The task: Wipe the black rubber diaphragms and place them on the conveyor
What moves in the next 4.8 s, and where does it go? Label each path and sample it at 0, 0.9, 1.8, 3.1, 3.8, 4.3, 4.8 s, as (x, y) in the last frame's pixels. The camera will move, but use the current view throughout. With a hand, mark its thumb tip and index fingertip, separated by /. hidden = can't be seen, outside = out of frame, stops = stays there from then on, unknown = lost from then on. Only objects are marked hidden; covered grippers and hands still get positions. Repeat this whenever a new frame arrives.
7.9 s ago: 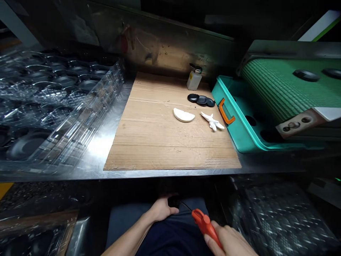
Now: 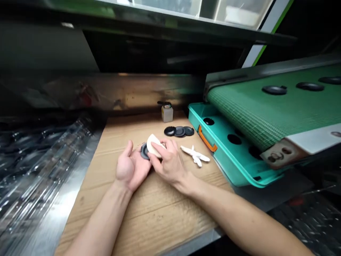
white half-round sponge: (154, 145) (152, 143) (150, 157) (155, 142) (157, 144) (157, 139) (167, 146)
left hand: (138, 142)/(153, 139) (143, 145)/(152, 141) (146, 145)/(153, 140) (146, 147)/(154, 143) (141, 147)/(150, 144) (147, 146)/(156, 142) (132, 146)/(143, 140)
right hand: (151, 157)/(150, 145) (149, 157)/(146, 150) (151, 153)/(148, 151) (152, 149)/(156, 147) (160, 141)/(162, 140) (155, 145)/(161, 143) (169, 140)/(170, 138)

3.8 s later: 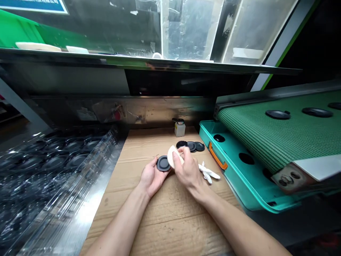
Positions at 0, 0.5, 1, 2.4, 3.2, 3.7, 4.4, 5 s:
white half-round sponge: (173, 156) (172, 151) (180, 158) (178, 161) stops
black rubber diaphragm: (164, 164) (168, 164) (158, 162) (150, 167) (138, 182) (140, 182) (147, 185) (142, 174)
left hand: (158, 157)/(166, 156) (164, 157)/(171, 154) (151, 156)/(160, 151) (154, 166)/(155, 161) (144, 171)/(148, 172) (147, 172)/(150, 173) (148, 174)/(155, 178) (147, 177)/(144, 157)
right hand: (176, 154)/(177, 153) (170, 157)/(175, 156) (183, 153)/(183, 152) (182, 158)/(183, 159) stops

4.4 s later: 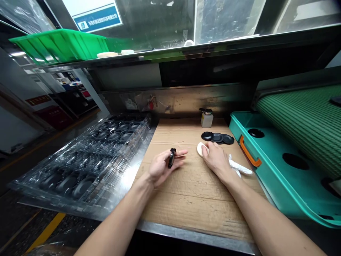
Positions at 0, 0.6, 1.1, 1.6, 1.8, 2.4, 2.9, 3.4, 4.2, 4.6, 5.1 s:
white half-round sponge: (201, 149) (199, 149) (196, 145) (203, 140) (205, 137) (180, 148) (184, 143) (189, 147) (183, 147) (188, 144) (193, 148)
black rubber diaphragm: (172, 158) (167, 152) hidden hidden hidden (168, 136) stops
black rubber diaphragm: (336, 100) (336, 100) (336, 100) (338, 81) (213, 115) (183, 146) (182, 150) (183, 147) (181, 151) (184, 149) (186, 148)
left hand: (173, 151)/(178, 155) (172, 155)/(170, 139) (235, 104)/(231, 96) outside/(326, 77) (225, 112)/(214, 104) (179, 140)/(187, 139) (181, 142)/(188, 140) (179, 140)/(185, 139) (182, 141)/(188, 140) stops
right hand: (204, 146)/(206, 148) (203, 146)/(205, 148) (195, 152)/(199, 146) (200, 150)/(199, 143) (205, 144)/(202, 136) (183, 151)/(180, 142) (185, 149)/(183, 141) (186, 154)/(187, 141) (187, 146)/(187, 137) (189, 146)/(188, 141) (193, 148)/(190, 143)

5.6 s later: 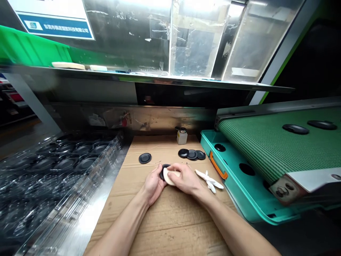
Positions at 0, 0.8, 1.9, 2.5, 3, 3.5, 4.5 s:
white half-round sponge: (169, 176) (170, 164) (179, 169) (178, 166) (180, 162) (176, 164) (167, 168)
black rubber diaphragm: (165, 172) (165, 171) (161, 180) hidden hidden hidden hidden
black rubber diaphragm: (295, 129) (295, 129) (295, 129) (295, 129) (242, 121) (254, 125) (166, 175)
left hand: (164, 165)/(170, 164) (162, 165)/(169, 163) (163, 169)/(168, 173) unknown
right hand: (174, 174)/(169, 172) (172, 168)/(172, 158) (180, 168)/(180, 162) (180, 166)/(180, 166) (179, 167)/(180, 165) (183, 167)/(181, 166) (170, 169)/(173, 159)

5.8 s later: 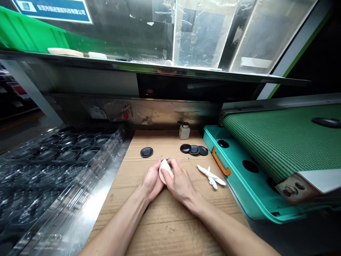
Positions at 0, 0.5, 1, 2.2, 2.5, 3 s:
white half-round sponge: (165, 171) (170, 163) (165, 170) (167, 173) (171, 177) (166, 168)
right hand: (168, 168)/(169, 162) (170, 165)/(172, 160) (168, 168)/(168, 166) (171, 166)/(170, 166) (172, 169)/(171, 171) (172, 162)/(171, 157)

